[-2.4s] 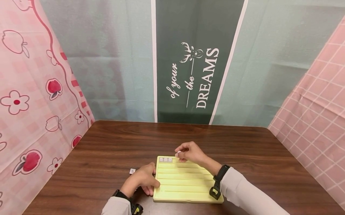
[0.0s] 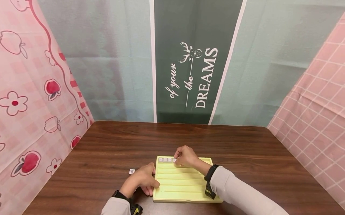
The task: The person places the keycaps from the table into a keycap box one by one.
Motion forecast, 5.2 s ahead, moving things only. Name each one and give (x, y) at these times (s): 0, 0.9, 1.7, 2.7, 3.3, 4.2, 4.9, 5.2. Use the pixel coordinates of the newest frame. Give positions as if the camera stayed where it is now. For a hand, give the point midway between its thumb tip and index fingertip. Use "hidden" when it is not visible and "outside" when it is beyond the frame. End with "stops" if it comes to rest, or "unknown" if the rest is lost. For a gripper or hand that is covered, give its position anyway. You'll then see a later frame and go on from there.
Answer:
right hand: (178, 164) (178, 164) (177, 166) (198, 165) (210, 170) (229, 183) (238, 189) (247, 194)

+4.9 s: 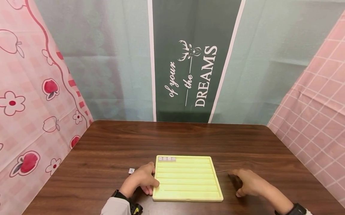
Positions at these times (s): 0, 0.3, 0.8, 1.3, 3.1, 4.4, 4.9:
small white keycap: (245, 190) (244, 190) (243, 190) (242, 187) (232, 174) (222, 167) (222, 167)
right hand: (238, 188) (247, 193) (251, 194) (250, 191) (238, 178) (229, 171) (228, 170)

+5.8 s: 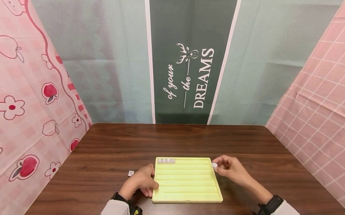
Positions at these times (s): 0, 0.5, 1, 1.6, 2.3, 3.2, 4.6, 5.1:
small white keycap: (215, 165) (208, 159) (199, 160) (192, 161) (185, 158) (180, 160) (177, 160) (177, 160)
right hand: (218, 168) (212, 162) (204, 164) (197, 164) (188, 162) (184, 164) (181, 163) (182, 163)

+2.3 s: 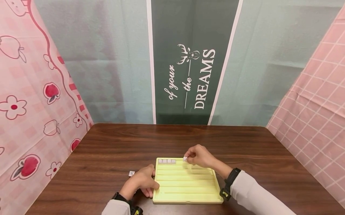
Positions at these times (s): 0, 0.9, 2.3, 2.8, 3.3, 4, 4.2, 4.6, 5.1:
small white keycap: (185, 159) (181, 160) (178, 161) stops
left hand: (158, 186) (158, 186) (159, 186) (159, 186) (159, 186) (159, 184) (161, 178) (162, 175) (161, 175)
right hand: (189, 162) (185, 164) (182, 164) (182, 163) (184, 163) (184, 166) (187, 167) (190, 168) (195, 173)

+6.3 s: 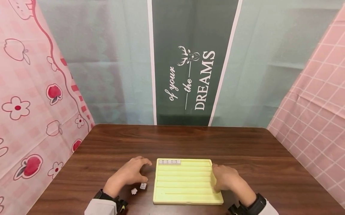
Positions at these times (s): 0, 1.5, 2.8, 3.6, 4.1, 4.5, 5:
small white keycap: (132, 174) (132, 174) (131, 174) (126, 161) (127, 162) (128, 163) (132, 163)
left hand: (152, 175) (137, 180) (133, 178) (129, 165) (129, 165) (130, 165) (134, 167)
right hand: (219, 181) (223, 192) stops

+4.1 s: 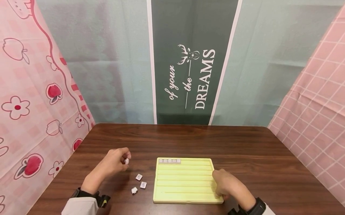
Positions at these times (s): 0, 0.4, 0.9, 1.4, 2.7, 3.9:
small white keycap: (127, 161) (128, 162) (132, 162) (136, 166) (144, 166) (161, 164)
left hand: (129, 164) (130, 164) (134, 166) (139, 170) (147, 170) (164, 169)

